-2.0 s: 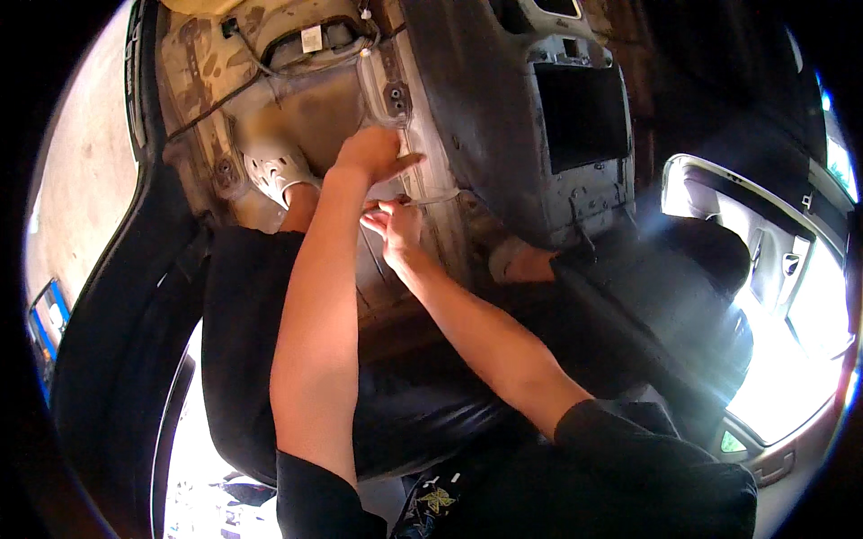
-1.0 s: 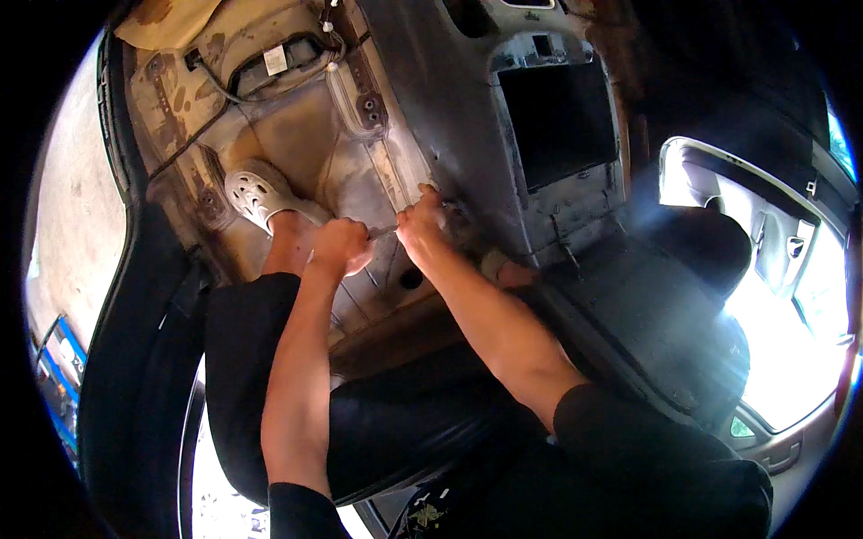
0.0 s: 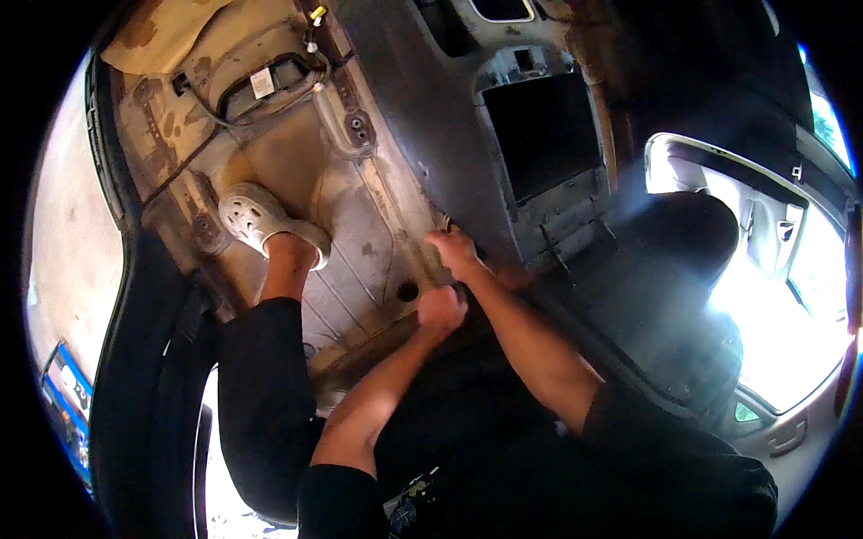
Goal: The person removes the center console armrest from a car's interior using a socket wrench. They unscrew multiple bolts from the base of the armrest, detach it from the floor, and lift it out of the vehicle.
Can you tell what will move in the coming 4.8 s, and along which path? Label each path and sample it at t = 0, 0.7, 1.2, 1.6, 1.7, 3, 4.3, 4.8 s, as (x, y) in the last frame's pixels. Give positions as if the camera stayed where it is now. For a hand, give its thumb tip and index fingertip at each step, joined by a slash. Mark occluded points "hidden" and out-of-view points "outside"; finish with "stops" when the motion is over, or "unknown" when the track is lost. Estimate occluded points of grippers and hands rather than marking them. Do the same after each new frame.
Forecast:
silver offset wrench: (453, 276) (446, 285) (538, 431) (773, 289) (750, 250) (526, 135) (528, 159) (532, 179)
left hand: (458, 294)/(446, 300) (388, 272)/(388, 262) (392, 204)/(406, 188) (429, 73)/(392, 112) (422, 65)/(379, 106) (433, 84)/(367, 104) (397, 108)/(350, 133) (391, 98)/(339, 115)
right hand: (427, 230)/(434, 227) (414, 250)/(425, 244) (528, 487)/(507, 456) (784, 265)/(782, 246) (760, 203)/(753, 181) (512, 164)/(506, 159) (506, 190)/(506, 171) (514, 194)/(513, 181)

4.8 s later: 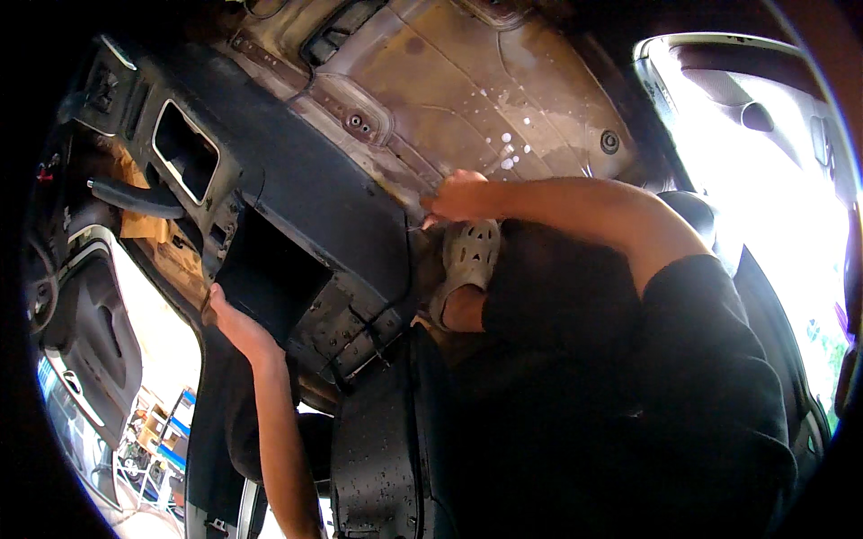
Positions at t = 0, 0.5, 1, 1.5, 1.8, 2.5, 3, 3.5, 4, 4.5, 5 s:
silver offset wrench: (458, 197) (408, 167) (456, 182) (408, 153) (393, 177) (380, 195) (468, 208) (452, 261) (437, 162) (366, 193) (384, 180)
left hand: (212, 288)/(221, 281) (212, 297)/(226, 286) (207, 291)/(218, 281) (206, 292)/(219, 282) (208, 291)/(224, 280) (217, 292)/(231, 285) (221, 293)/(229, 284) (220, 290)/(230, 281) (226, 285)/(239, 278) (227, 286)/(241, 282) (229, 290)/(246, 285)
right hand: (430, 231)/(440, 206) (418, 221)/(409, 190) (427, 226)/(437, 205) (407, 210)/(402, 195) (405, 232)/(390, 208) (399, 246)/(384, 212) (433, 244)/(441, 223) (435, 264)/(451, 257) (425, 229)/(419, 205) (406, 253)/(382, 215) (410, 252)/(406, 211)

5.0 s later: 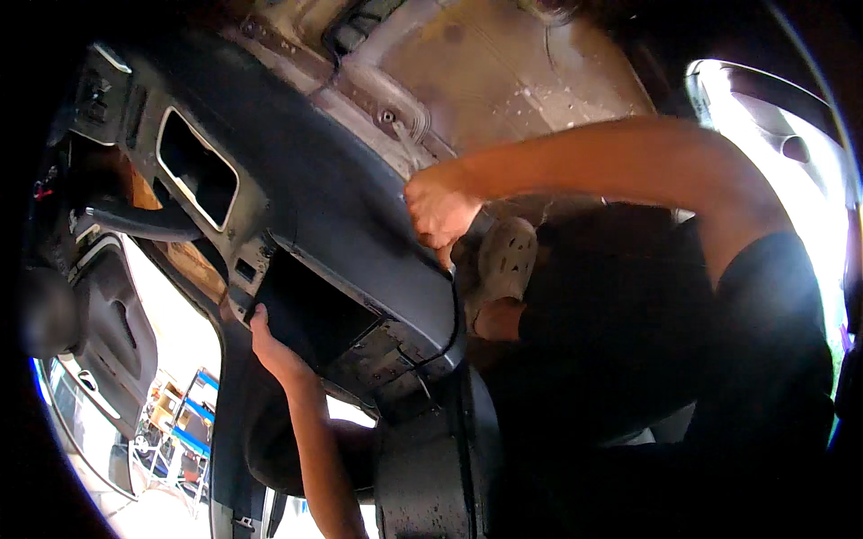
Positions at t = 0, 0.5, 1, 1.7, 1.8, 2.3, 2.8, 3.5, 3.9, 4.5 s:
silver offset wrench: (422, 189) (480, 151) (448, 181) (425, 204) (430, 201) (490, 208) (513, 225) (518, 316) (484, 321) (439, 327)
left hand: (255, 307)/(271, 296) (252, 291)/(265, 285) (251, 291)/(264, 285) (252, 291)/(267, 281) (252, 292)/(266, 284) (254, 288)/(263, 283) (249, 288)/(261, 280) (261, 312)/(290, 298) (409, 330)/(436, 311) (422, 289)/(433, 283)
right hand: (449, 268)/(445, 223) (448, 165)/(474, 161) (420, 146)/(452, 184) (394, 182)/(426, 198) (405, 179)/(433, 200) (478, 178)/(489, 209) (510, 182)/(515, 216) (511, 299)/(492, 315) (436, 332)/(446, 333) (435, 353)/(434, 341)

